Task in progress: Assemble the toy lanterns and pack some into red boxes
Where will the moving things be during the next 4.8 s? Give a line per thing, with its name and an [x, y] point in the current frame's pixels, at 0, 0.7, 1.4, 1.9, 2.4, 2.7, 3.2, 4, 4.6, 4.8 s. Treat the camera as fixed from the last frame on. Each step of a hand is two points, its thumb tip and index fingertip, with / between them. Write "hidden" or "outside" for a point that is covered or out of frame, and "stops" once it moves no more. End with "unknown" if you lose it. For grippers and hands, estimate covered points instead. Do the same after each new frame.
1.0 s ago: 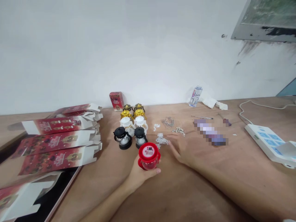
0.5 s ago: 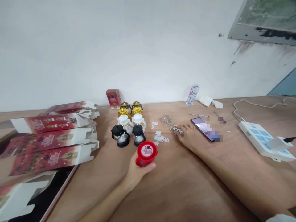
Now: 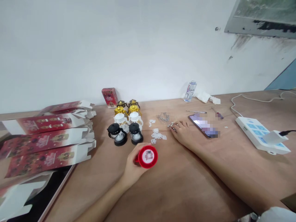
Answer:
red toy lantern: [146, 157] [150, 155] [149, 153] [147, 149] [147, 150] [148, 150] [148, 151] [150, 156] [149, 152] [149, 153]
left hand: [155, 161]/[151, 148] [154, 164]/[148, 148] [149, 161]/[144, 145] [147, 157]/[142, 143] [148, 158]/[143, 144] [148, 158]/[143, 144] [148, 159]/[144, 145] [151, 165]/[149, 148] [149, 161]/[145, 146] [149, 161]/[146, 146]
right hand: [172, 128]/[172, 128] [168, 154]/[163, 155] [173, 135]/[169, 134] [177, 132]/[174, 131] [173, 131]/[170, 131] [178, 133]/[175, 131] [175, 132]/[174, 133] [163, 159]/[159, 160] [179, 133]/[176, 132] [172, 133]/[171, 131]

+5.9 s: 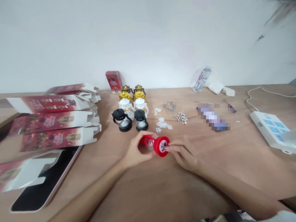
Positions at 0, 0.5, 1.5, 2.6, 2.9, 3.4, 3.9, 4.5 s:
red toy lantern: [155, 144] [155, 144] [150, 136] [152, 138] [154, 140] [156, 143] stops
white plastic battery cover: hidden hidden hidden [172, 129] [169, 137] [164, 145] stops
left hand: [155, 152]/[154, 136] [156, 152]/[154, 137] [151, 145]/[146, 131] [152, 146]/[148, 131] [153, 147]/[152, 130] [155, 149]/[156, 130] stops
right hand: [173, 148]/[166, 149] [171, 148]/[165, 150] [171, 124]/[169, 119] [172, 129]/[173, 128] [171, 136]/[171, 134] [168, 140]/[165, 142] stops

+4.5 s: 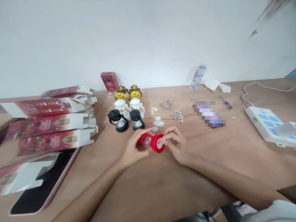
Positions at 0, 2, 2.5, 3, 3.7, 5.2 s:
red toy lantern: [152, 142] [149, 140] [150, 132] [142, 134] [142, 137] [139, 140]
white plastic battery cover: [160, 144] [152, 140] [147, 135] [143, 130] [144, 133] [141, 139]
left hand: [153, 148]/[153, 130] [149, 148]/[145, 129] [148, 144]/[142, 128] [137, 138]/[138, 124] [150, 148]/[141, 127] [149, 150]/[134, 127]

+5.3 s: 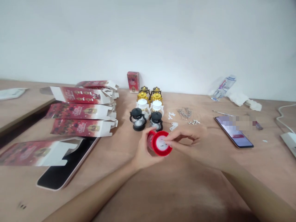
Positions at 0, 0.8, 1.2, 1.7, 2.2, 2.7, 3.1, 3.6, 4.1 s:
right hand: [169, 143]/[166, 145] [171, 146]/[168, 152] [179, 137]/[170, 142] [177, 141]/[171, 148] [172, 141]/[172, 146] [174, 138]/[176, 148] [170, 141]/[161, 143] [169, 141]/[159, 138] [172, 143]/[160, 142]

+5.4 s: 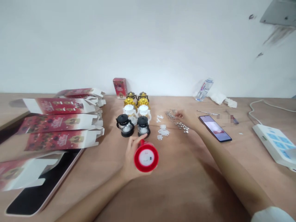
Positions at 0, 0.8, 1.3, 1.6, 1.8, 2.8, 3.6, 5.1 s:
red toy lantern: [146, 156] [149, 141] [147, 137] [148, 137] [148, 137] [142, 138] [144, 139] [146, 140]
thin metal hanging ring: hidden hidden hidden [178, 109] [179, 108] [160, 122] stops
left hand: [155, 164]/[146, 135] [141, 142]/[142, 136] [144, 142]/[139, 137] [143, 141]/[140, 136] [144, 141]/[141, 136] [140, 139]/[138, 136] [142, 142]/[143, 132] [147, 144]/[144, 135]
right hand: [177, 117]/[175, 117] [181, 108]/[180, 108] [178, 111]/[173, 111] [181, 107]/[179, 108] [182, 106]/[180, 107] [160, 119]/[162, 122] [156, 123]/[158, 123] [162, 120]/[159, 121]

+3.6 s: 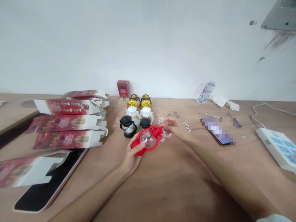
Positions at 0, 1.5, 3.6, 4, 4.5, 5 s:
red toy lantern: [147, 140] [149, 141] [201, 147] stops
red cardboard box with white flaps: [23, 171] [23, 171] [134, 137] [167, 106] [167, 111] [167, 107]
left hand: [145, 143]/[146, 133] [150, 145]/[147, 136] [123, 159]/[122, 118] [165, 127]/[177, 88] [160, 127]/[177, 103] [162, 127]/[182, 92]
right hand: [159, 125]/[160, 124] [165, 122]/[161, 123] [173, 143]/[163, 116] [190, 93]/[185, 86] [182, 116]/[173, 97] [190, 104]/[187, 84]

